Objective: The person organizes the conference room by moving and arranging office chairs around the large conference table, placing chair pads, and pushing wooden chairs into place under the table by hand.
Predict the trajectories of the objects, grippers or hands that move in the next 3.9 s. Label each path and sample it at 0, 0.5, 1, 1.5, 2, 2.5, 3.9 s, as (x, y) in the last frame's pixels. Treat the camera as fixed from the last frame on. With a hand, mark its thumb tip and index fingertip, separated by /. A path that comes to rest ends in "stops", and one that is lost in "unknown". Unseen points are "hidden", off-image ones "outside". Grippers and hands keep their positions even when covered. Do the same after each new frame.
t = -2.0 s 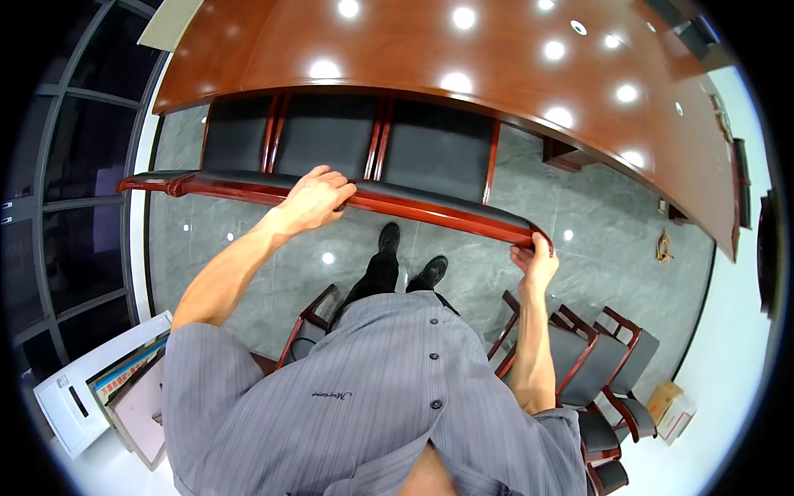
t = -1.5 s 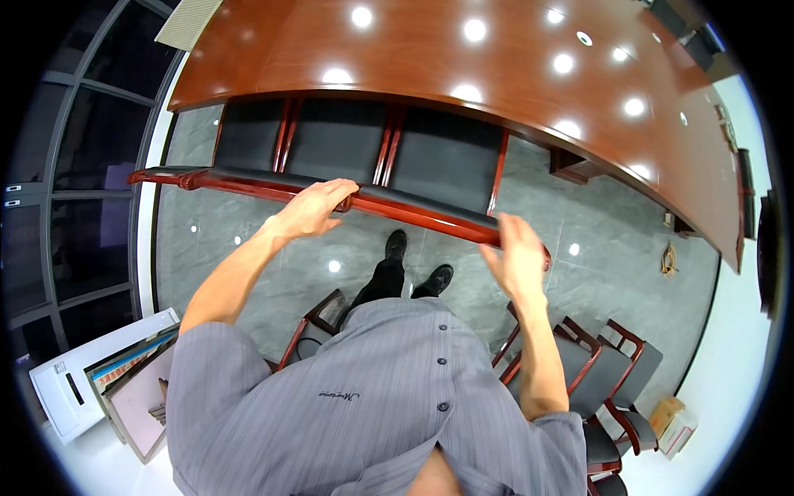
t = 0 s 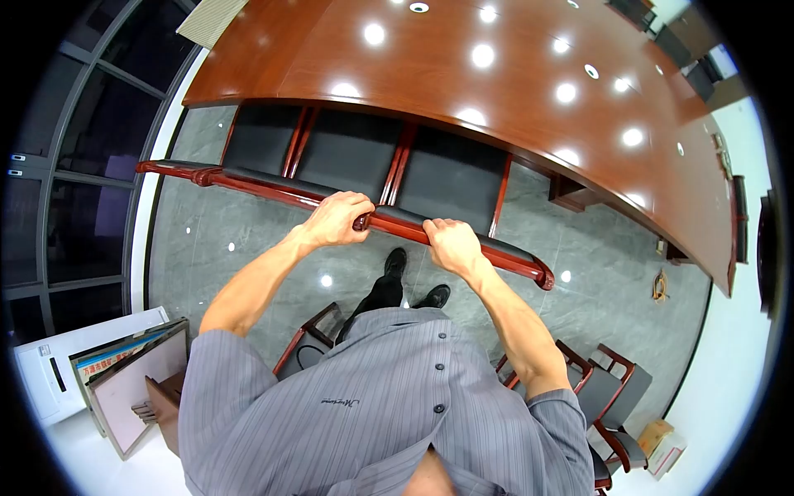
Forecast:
black padded chair with red wooden frame: (530, 407) (530, 407) (530, 407) (530, 407) (530, 407) (530, 407) (537, 362)
left hand: (363, 228)/(369, 211) (358, 229)/(364, 217) (360, 230)/(370, 210) (369, 241)/(380, 215) (518, 368)/(536, 359) (507, 395)/(520, 393) (554, 390)/(554, 382)
right hand: (433, 242)/(434, 232) (527, 272)/(526, 266) (526, 269)/(525, 262) (515, 279)/(522, 263) (512, 379)/(522, 373) outside (547, 467)/(532, 459)

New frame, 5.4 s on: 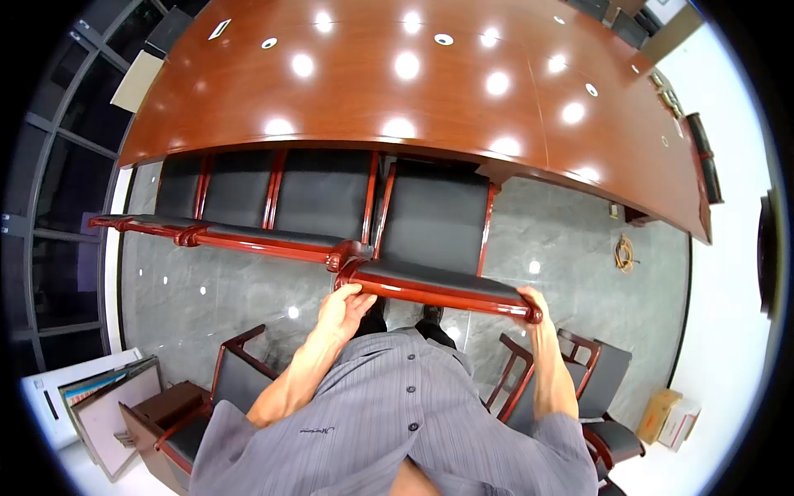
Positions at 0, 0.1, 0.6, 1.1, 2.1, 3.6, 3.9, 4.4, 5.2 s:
left hand: (355, 285)/(359, 278) (370, 278)/(376, 273) (355, 267)/(335, 245) (355, 283)/(360, 261) (358, 277)/(359, 260) (352, 268)/(352, 248) (356, 275)/(359, 248) (344, 279)/(351, 248) (350, 277)/(351, 251)
right hand: (523, 291)/(517, 292) (520, 276)/(518, 281) (518, 274)/(507, 276) (514, 258)/(504, 262) (513, 264)/(506, 266) (508, 255)/(504, 268) (520, 250)/(500, 263) (493, 280)/(493, 266) (492, 282)/(493, 274)

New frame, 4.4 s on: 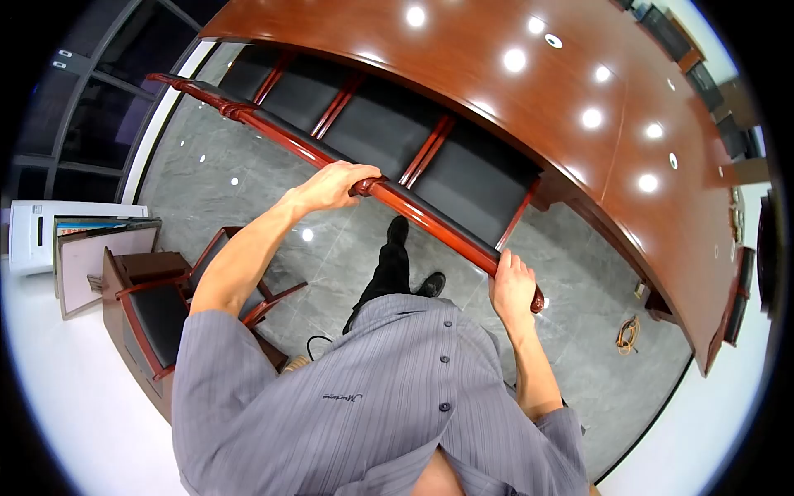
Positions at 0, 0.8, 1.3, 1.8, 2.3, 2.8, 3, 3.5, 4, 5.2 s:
black padded chair with red wooden frame: (479, 447) (479, 447) (479, 447) (479, 447) (479, 447) (479, 447) (479, 447) (479, 447) (470, 454) (492, 427)
left hand: (356, 200)/(377, 173) (364, 200)/(376, 176) (368, 198)/(380, 177) (369, 197)/(380, 178) (368, 198)/(376, 181) (373, 197)/(378, 176) (373, 201)/(378, 177) (403, 215)/(410, 191) (415, 407)/(422, 400) (451, 463)/(458, 464)
right hand: (498, 274)/(505, 259) (496, 274)/(501, 267) (570, 288)/(566, 283) (544, 271)/(523, 270) (539, 266)/(519, 267) (481, 356)/(478, 356) (440, 387)/(437, 386) (444, 479)/(451, 478) outside (472, 493)/(473, 485)

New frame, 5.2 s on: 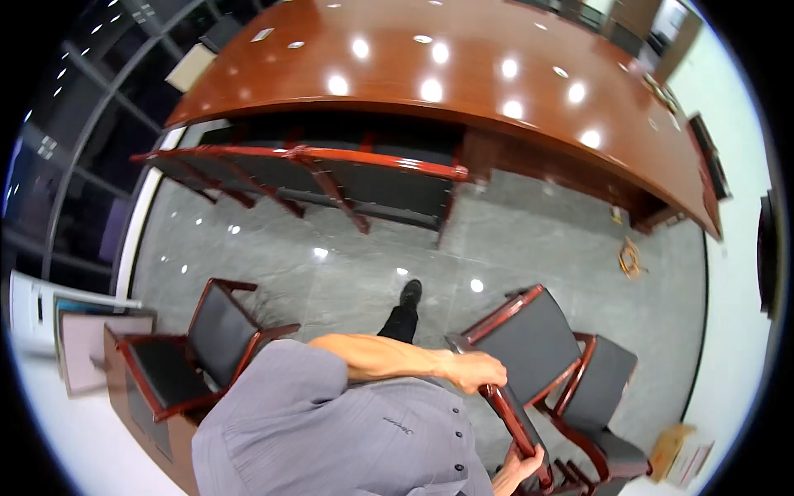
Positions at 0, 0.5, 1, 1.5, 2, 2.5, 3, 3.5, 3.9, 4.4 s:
black padded chair with red wooden frame: (521, 360) (534, 269) (516, 205) (515, 198) (511, 190) stops
left hand: (482, 391)/(491, 386) (489, 256)/(499, 252) (489, 202)/(494, 197) (472, 190)/(481, 183) (476, 191)/(486, 164) (472, 185)/(472, 166) (471, 180)/(473, 169) (467, 181)/(471, 173) (471, 179)/(475, 166) (467, 183)/(473, 169)
right hand: (540, 445)/(537, 437) (568, 338)/(563, 336) (570, 224)/(568, 225) (558, 212)/(556, 215) (562, 198)/(557, 201) (547, 191)/(540, 192) (548, 192)/(539, 195) (548, 191)/(536, 196) (549, 187)/(537, 194) (589, 200)/(575, 210)

